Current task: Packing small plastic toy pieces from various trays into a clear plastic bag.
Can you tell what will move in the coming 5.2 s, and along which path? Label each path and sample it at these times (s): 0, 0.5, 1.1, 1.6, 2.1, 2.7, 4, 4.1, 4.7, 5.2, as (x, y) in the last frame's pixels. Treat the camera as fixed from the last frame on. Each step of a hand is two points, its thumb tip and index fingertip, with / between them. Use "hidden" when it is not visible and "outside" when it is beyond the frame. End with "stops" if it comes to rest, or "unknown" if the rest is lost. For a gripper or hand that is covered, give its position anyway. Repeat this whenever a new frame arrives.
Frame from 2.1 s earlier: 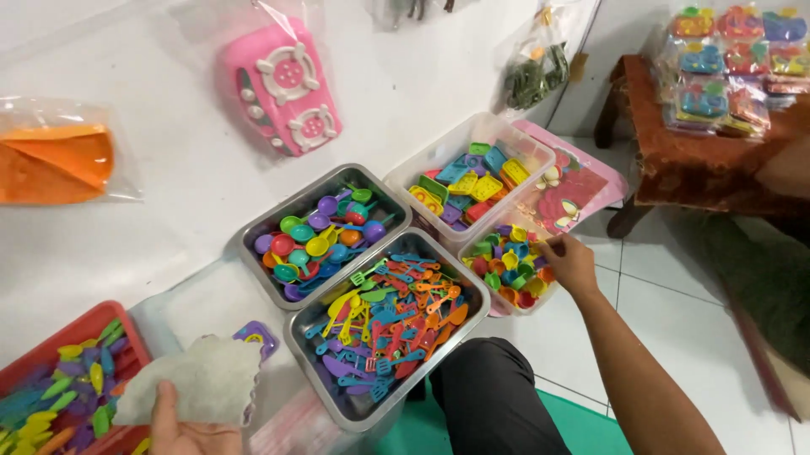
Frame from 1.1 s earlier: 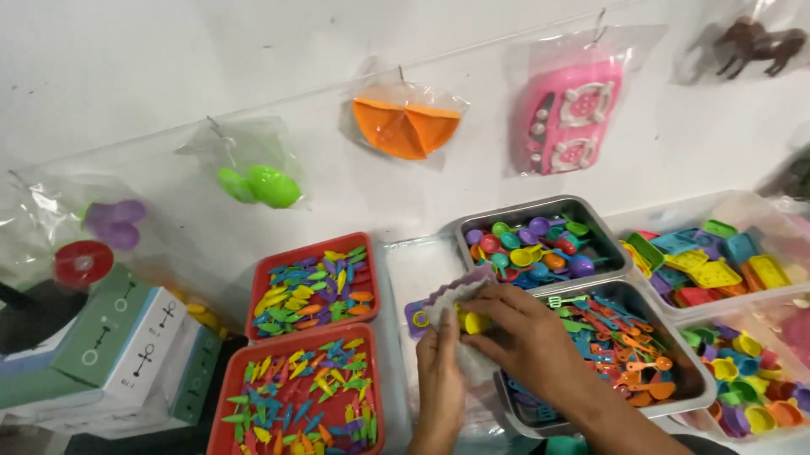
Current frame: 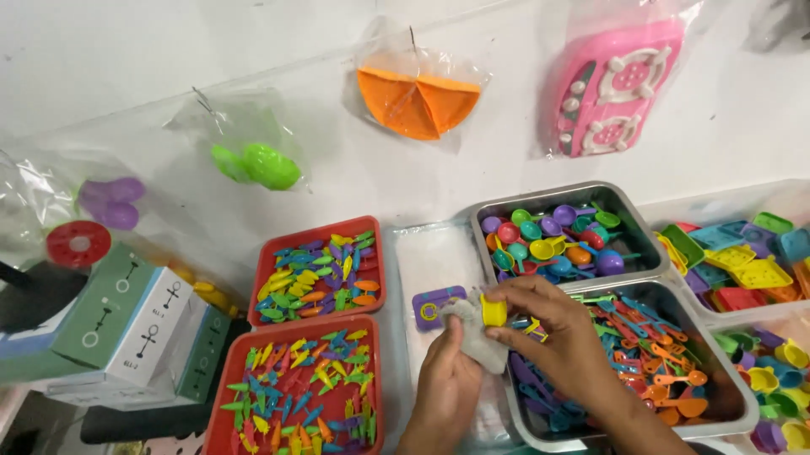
grey cloth with purple edge: (471, 334) (458, 338) (461, 310) (458, 314) (452, 313) (460, 317) (466, 328) (464, 325) (463, 357) (456, 331)
yellow toy cup: (494, 310) (471, 321) (483, 297) (473, 306) (466, 317) (484, 296) (481, 318) (481, 319) (474, 338) (476, 330)
left hand: (450, 324)/(485, 314) (432, 316)/(465, 311) (449, 322)/(476, 314) (447, 327)/(469, 353) (436, 326)/(465, 314) (442, 325)/(473, 318) (466, 329)/(466, 299) (459, 329)/(466, 300) (447, 327)/(464, 314) (461, 332)/(458, 317)
right hand: (491, 335)/(484, 297) (478, 342)/(464, 312) (481, 323)/(478, 283) (473, 328)/(472, 299) (461, 340)/(458, 303) (475, 321)/(484, 277) (481, 347)/(475, 297) (479, 345)/(472, 296) (476, 362)/(467, 323) (480, 354)/(474, 307)

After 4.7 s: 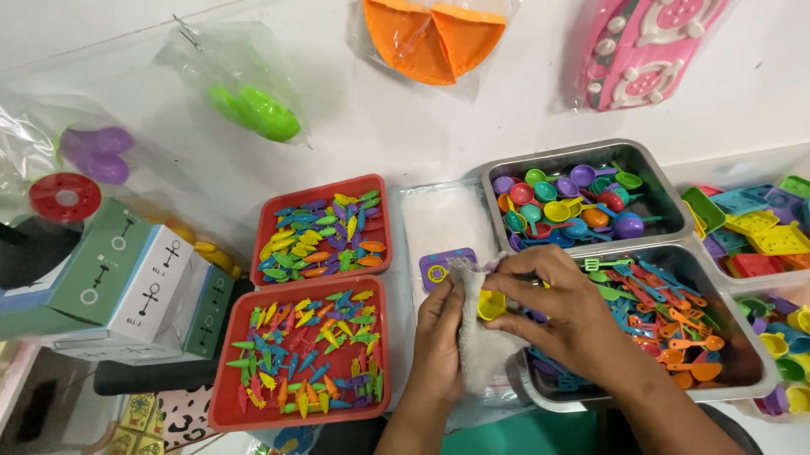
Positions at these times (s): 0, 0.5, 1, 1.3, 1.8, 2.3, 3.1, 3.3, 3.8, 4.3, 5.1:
grey cloth with purple edge: (476, 322) (470, 296) (466, 291) (471, 293) (472, 304) (490, 295) (465, 289) (493, 302) (500, 307) (513, 311) (438, 289)
yellow toy cup: (491, 303) (496, 295) (491, 269) (498, 279) (483, 284) (504, 273) (518, 278) (511, 272) hidden hidden hidden
left hand: (459, 291)/(478, 278) (476, 296)/(473, 281) (467, 289)/(468, 276) (477, 295)/(477, 277) (477, 298)/(465, 275) (473, 283)/(481, 273) (444, 273)/(457, 256) (461, 295)/(479, 265) (488, 290)/(503, 279) (504, 299)/(503, 265) (432, 275)/(427, 276)
right hand: (491, 328)/(484, 287) (495, 319)/(491, 271) (505, 287)/(489, 264) (493, 302)/(479, 268) (484, 305)/(476, 274) (503, 292)/(503, 266) (509, 283)/(509, 258) (499, 281)/(511, 261) (506, 274)/(498, 257) (507, 272)/(504, 256) (492, 269)/(480, 249)

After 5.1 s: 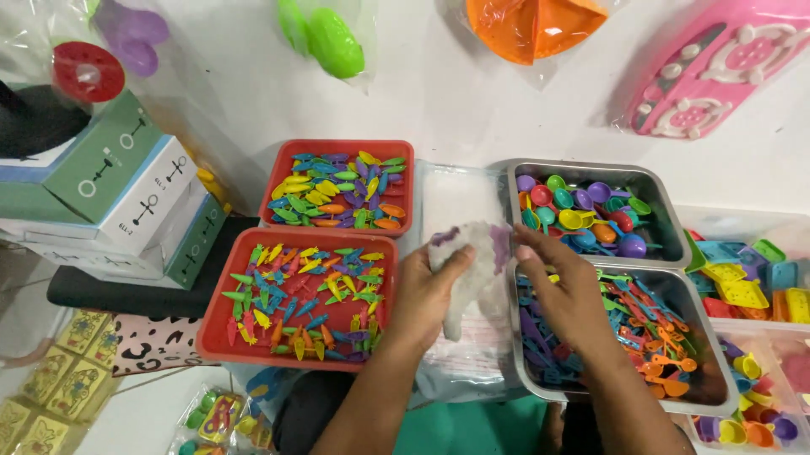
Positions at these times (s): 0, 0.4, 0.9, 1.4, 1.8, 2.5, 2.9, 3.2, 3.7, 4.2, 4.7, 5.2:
grey cloth with purple edge: (471, 263) (484, 270) (497, 284) (502, 267) (510, 260) (438, 231) (443, 224) (444, 227) (452, 238) (459, 239) (457, 239) (481, 237)
purple toy frying pan: hidden hidden hidden hidden hidden hidden hidden hidden hidden hidden (569, 200) (514, 232)
left hand: (470, 247)/(461, 248) (513, 280)/(497, 259) (511, 284)/(494, 262) (486, 253)/(487, 247) (487, 262)/(493, 254) (436, 228)/(437, 216) (440, 227)/(446, 228) (442, 232)/(446, 229) (444, 232)/(456, 233) (452, 234)/(465, 239) (444, 230)/(458, 263) (467, 266)/(486, 250)
right hand: (526, 255)/(514, 235) (514, 280)/(519, 270) (525, 276)/(523, 266) (517, 271)/(513, 251) (547, 265)/(546, 251) (737, 231)/(763, 288) (610, 203)/(614, 198) (589, 203)/(592, 190) (580, 200)/(584, 190) (577, 216)/(588, 208) (573, 204)/(571, 202) (520, 256)/(517, 258)

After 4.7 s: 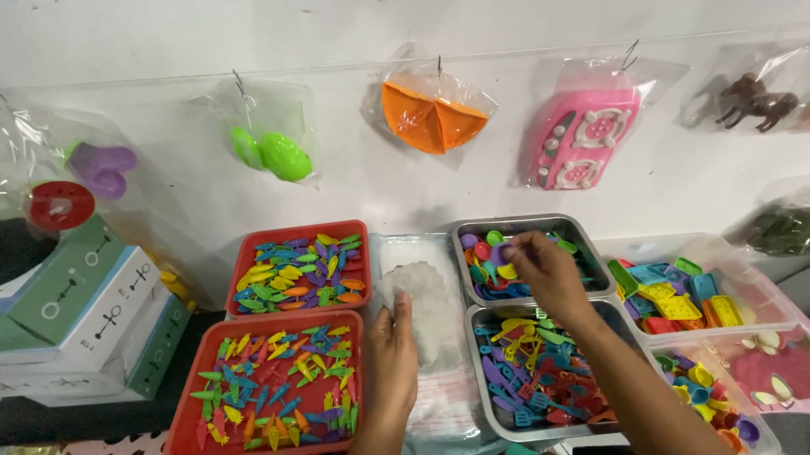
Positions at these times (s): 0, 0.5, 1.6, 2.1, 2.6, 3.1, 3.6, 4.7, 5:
grey cloth with purple edge: (415, 303) (435, 299) (436, 314) (439, 311) (455, 316) (459, 316) (449, 325) (438, 302) (456, 317)
purple toy frying pan: (502, 254) (462, 290) (456, 325) (442, 306) (449, 315) (457, 323) (466, 332) (460, 308) (485, 317)
left hand: (403, 297)/(420, 326) (428, 327)/(442, 309) (436, 322)/(433, 306) (432, 321)/(448, 320) (445, 333)/(447, 319) (452, 333)/(449, 317) (449, 339)/(445, 345) (452, 315)/(452, 334) (463, 335)/(464, 344)
right hand: (506, 257)/(505, 256) (471, 309)/(470, 312) (467, 336)/(460, 326) (456, 337)/(446, 329) (484, 324)/(473, 324) (487, 327)/(482, 307) (483, 326)/(474, 317) (474, 334)/(469, 325) (479, 327)/(472, 307)

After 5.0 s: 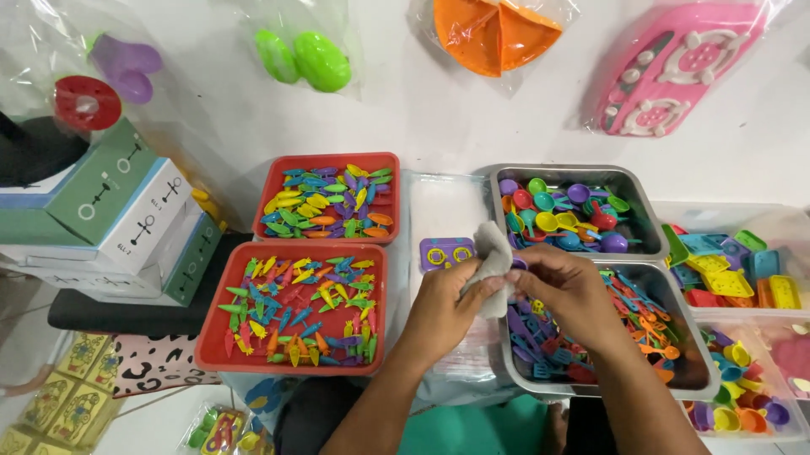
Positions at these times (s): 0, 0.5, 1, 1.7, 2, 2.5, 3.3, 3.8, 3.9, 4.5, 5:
grey cloth with purple edge: (491, 263) (421, 244) (423, 243) (438, 249) (443, 249) (440, 249) (454, 249) (505, 268) (502, 267) (509, 259) (511, 285)
purple toy frying pan: (518, 267) (487, 298) (463, 255) stops
red toy utensil set: hidden hidden hidden hidden hidden hidden (579, 288) (522, 294) (521, 292) (529, 287) (533, 309)
left hand: (497, 282)/(495, 292) (382, 217)/(412, 212) (406, 225)/(411, 226) (431, 233)/(433, 233) (438, 235)/(440, 233) (434, 236)/(435, 230) (436, 236)/(446, 245) (517, 286)/(514, 275) (518, 284)/(513, 273) (476, 262)/(496, 254) (521, 298)/(512, 297)
right hand: (513, 277)/(508, 255) (499, 292)/(499, 287) (588, 264)/(585, 256) (585, 321)/(586, 308) (575, 293)/(584, 253) (564, 330)/(562, 314) (610, 292)/(604, 283) (533, 283)/(534, 251) (531, 277)/(531, 257) (536, 266)/(542, 253) (532, 281)/(540, 259)

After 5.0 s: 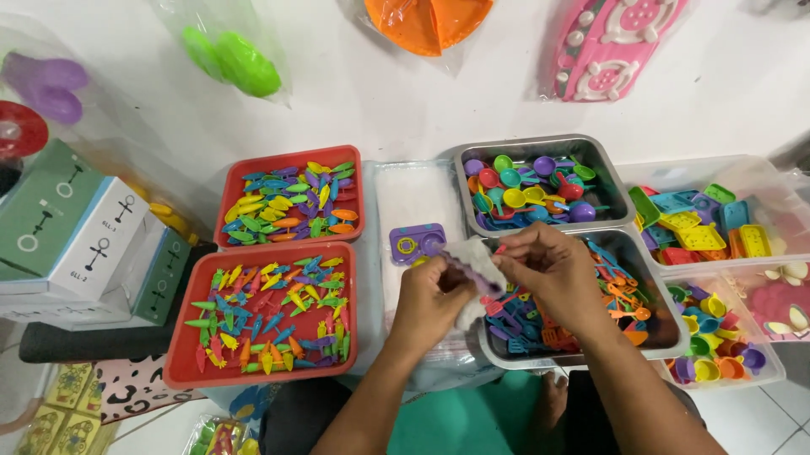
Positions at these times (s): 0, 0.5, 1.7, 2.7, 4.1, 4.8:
grey cloth with purple edge: (472, 272) (474, 278) (430, 248) (456, 273) (454, 274) (458, 265)
red toy utensil set: (497, 293) (498, 301) (485, 285) (485, 270) (483, 263) (485, 244)
left hand: (483, 284)/(475, 284) (486, 279)/(478, 299) (420, 242)/(437, 258) (464, 284)/(468, 264) (469, 273)/(462, 261) (471, 263)/(466, 252)
right hand: (494, 266)/(500, 243) (500, 266)/(494, 251) (500, 273)/(500, 258) (482, 271)/(483, 264) (486, 271)/(485, 260) (479, 268)/(484, 247)

